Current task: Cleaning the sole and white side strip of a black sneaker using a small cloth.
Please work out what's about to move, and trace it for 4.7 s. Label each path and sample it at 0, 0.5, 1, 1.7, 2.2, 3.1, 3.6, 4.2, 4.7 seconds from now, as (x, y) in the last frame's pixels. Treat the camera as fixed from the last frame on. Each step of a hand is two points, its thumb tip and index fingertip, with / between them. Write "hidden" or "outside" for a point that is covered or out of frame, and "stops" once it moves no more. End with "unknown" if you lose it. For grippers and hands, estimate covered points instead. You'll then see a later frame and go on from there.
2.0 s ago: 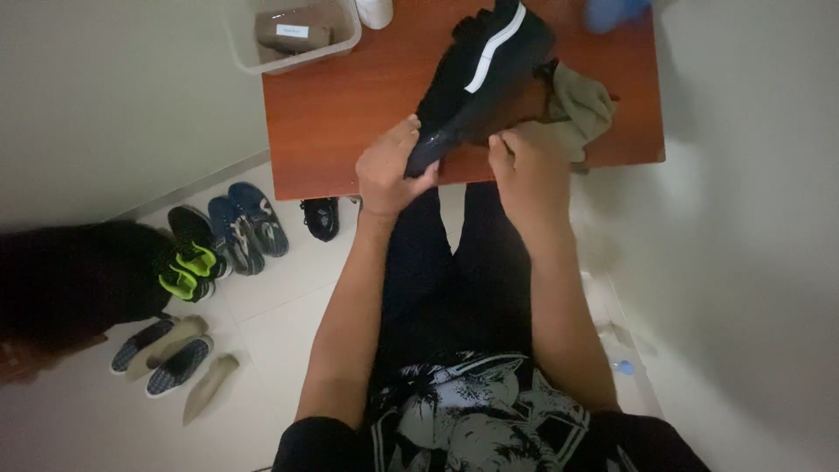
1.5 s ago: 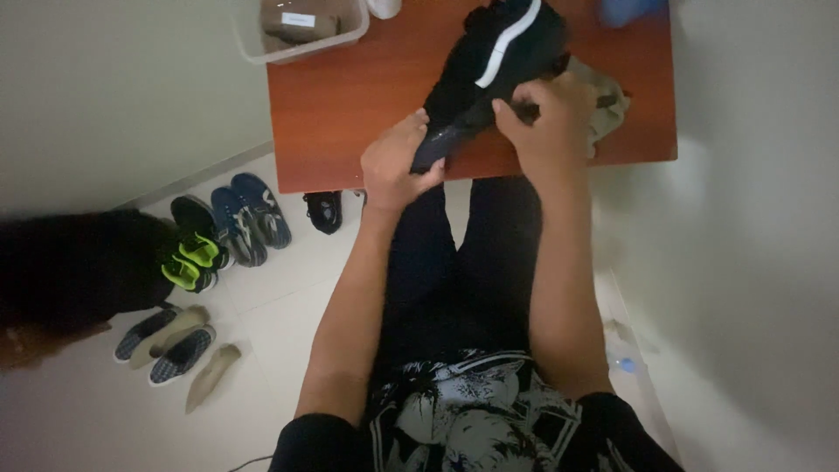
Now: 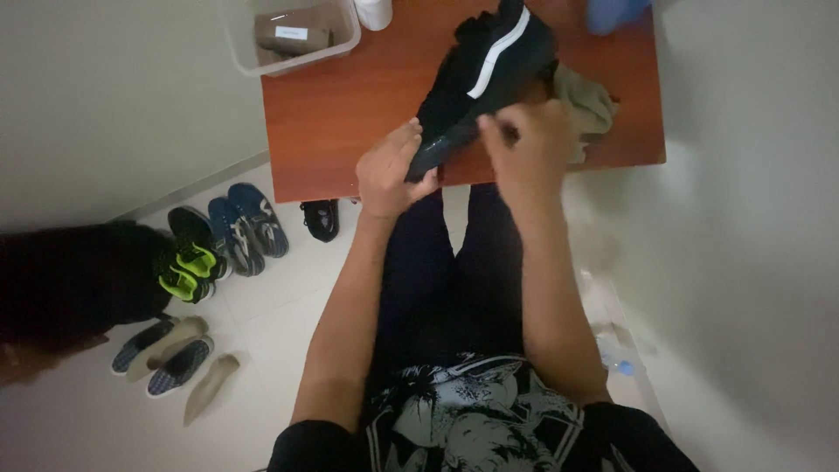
small dark cleaning brush: (503, 131) (509, 128) (523, 131) (484, 142) (481, 144) (513, 129) (499, 139) (498, 137) (480, 149)
right hand: (484, 115)/(498, 126) (489, 112)/(503, 123) (503, 117)/(516, 126) (457, 134)/(476, 138) (459, 132)/(476, 137) (490, 118)/(507, 122) (475, 123)/(492, 130) (478, 123)/(490, 127) (453, 141)/(470, 142)

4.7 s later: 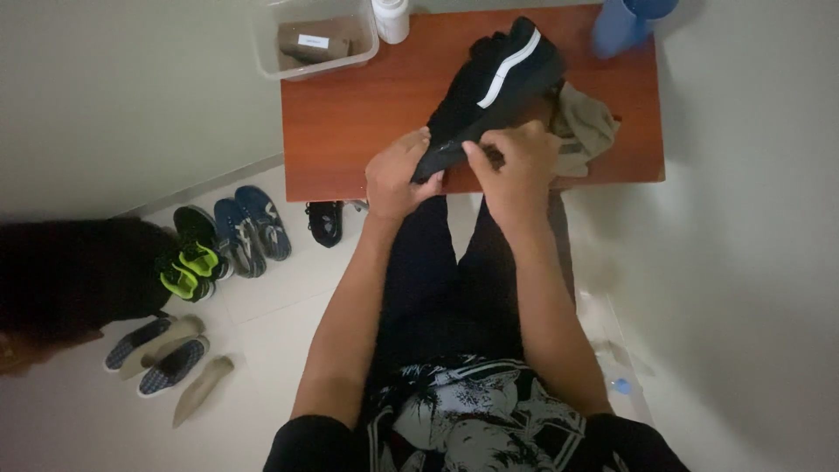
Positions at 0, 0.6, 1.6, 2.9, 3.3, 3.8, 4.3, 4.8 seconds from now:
small dark cleaning brush: (488, 153) (533, 138) (541, 125) (534, 113) (527, 115) (553, 120) (526, 130) (505, 138)
right hand: (463, 144)/(479, 147) (510, 122)/(529, 124) (522, 108)/(536, 109) (514, 98)/(524, 107) (505, 89)/(515, 97) (546, 98)/(548, 107) (511, 112)/(508, 127) (486, 121)/(489, 138)

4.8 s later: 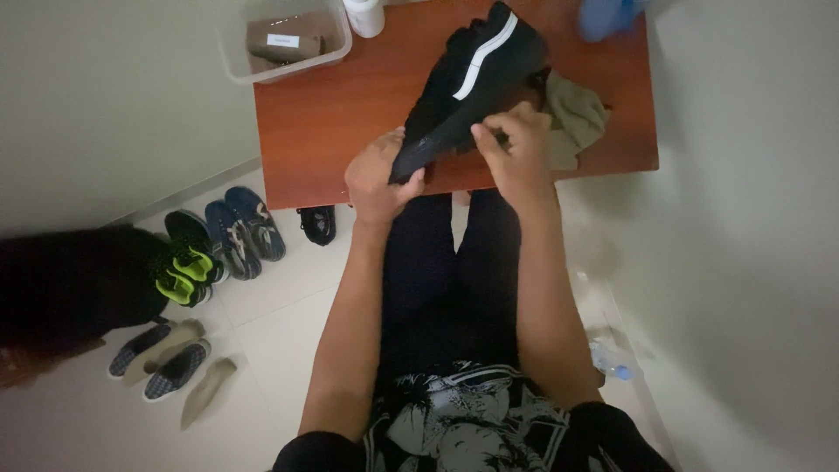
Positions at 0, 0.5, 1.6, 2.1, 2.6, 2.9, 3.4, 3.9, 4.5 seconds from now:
small dark cleaning brush: (496, 136) (505, 128) (493, 130) (483, 135) (488, 128) (536, 125) (530, 124) (533, 125) (513, 121)
right hand: (474, 120)/(479, 136) (485, 110)/(491, 121) (475, 104)/(498, 152) (459, 117)/(480, 154) (468, 112)/(479, 133) (523, 107)/(532, 131) (516, 105)/(529, 134) (520, 108)/(528, 134) (499, 105)/(510, 129)

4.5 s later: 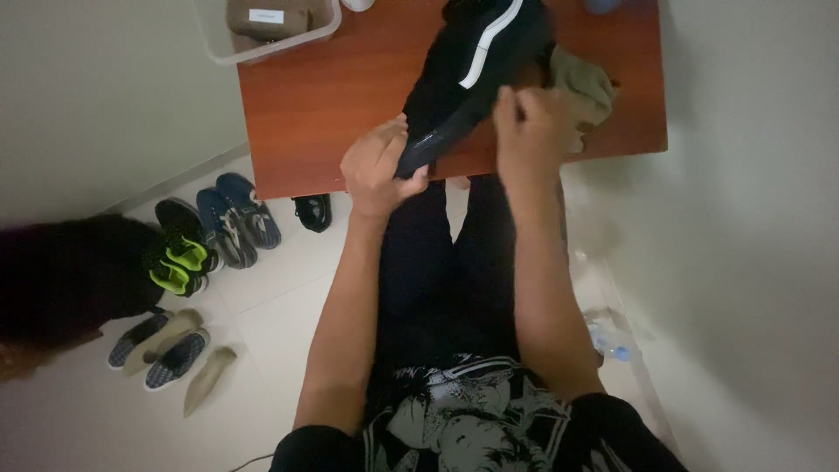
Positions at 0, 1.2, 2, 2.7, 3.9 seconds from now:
small dark cleaning brush: (516, 109) (523, 113) (495, 122) (502, 120) (521, 115)
right hand: (502, 92)/(513, 117) (520, 85)/(515, 131) (490, 91)/(487, 138) (491, 88)/(495, 139) (503, 98)/(515, 119)

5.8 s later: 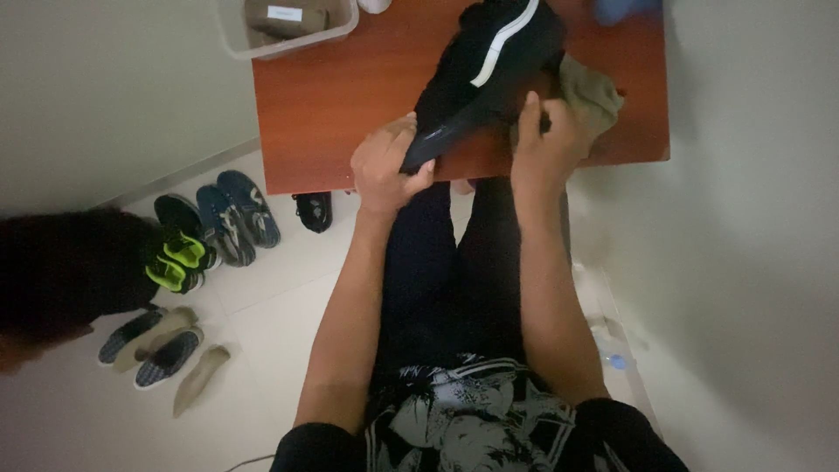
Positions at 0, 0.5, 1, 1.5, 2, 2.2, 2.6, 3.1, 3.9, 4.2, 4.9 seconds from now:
small dark cleaning brush: (541, 119) (543, 123) (525, 128) (516, 122) (491, 137) (513, 129) (504, 135) (503, 135) (531, 120) (499, 140) (479, 150)
right hand: (538, 96)/(529, 126) (539, 93)/(537, 138) (522, 101)/(522, 151) (515, 104)/(524, 157) (486, 124)/(486, 139) (504, 112)/(498, 125) (494, 120)/(499, 140) (492, 124)/(492, 143) (525, 106)/(522, 121) (487, 130)/(490, 151) (465, 147)/(476, 154)

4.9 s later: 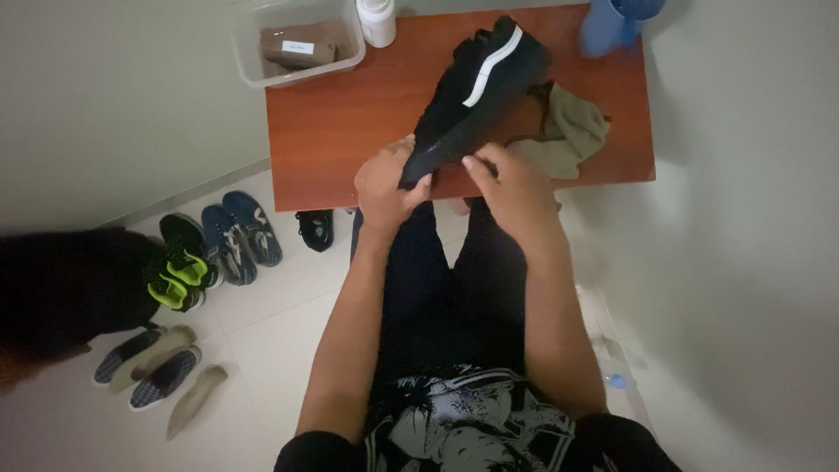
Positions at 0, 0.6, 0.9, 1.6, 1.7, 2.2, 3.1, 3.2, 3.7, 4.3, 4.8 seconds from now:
small dark cleaning brush: (480, 163) (486, 151) (480, 155) (460, 170) (466, 163) (542, 134) (505, 145) (503, 147) (511, 144) (505, 146) (513, 142)
right hand: (467, 159)/(477, 167) (478, 141)/(493, 150) (465, 152)/(480, 157) (445, 166)/(468, 175) (450, 160)/(473, 164) (530, 120)/(544, 125) (497, 137)/(499, 145) (496, 137)/(501, 147) (502, 133)/(498, 148) (496, 135)/(492, 149) (505, 130)/(502, 142)

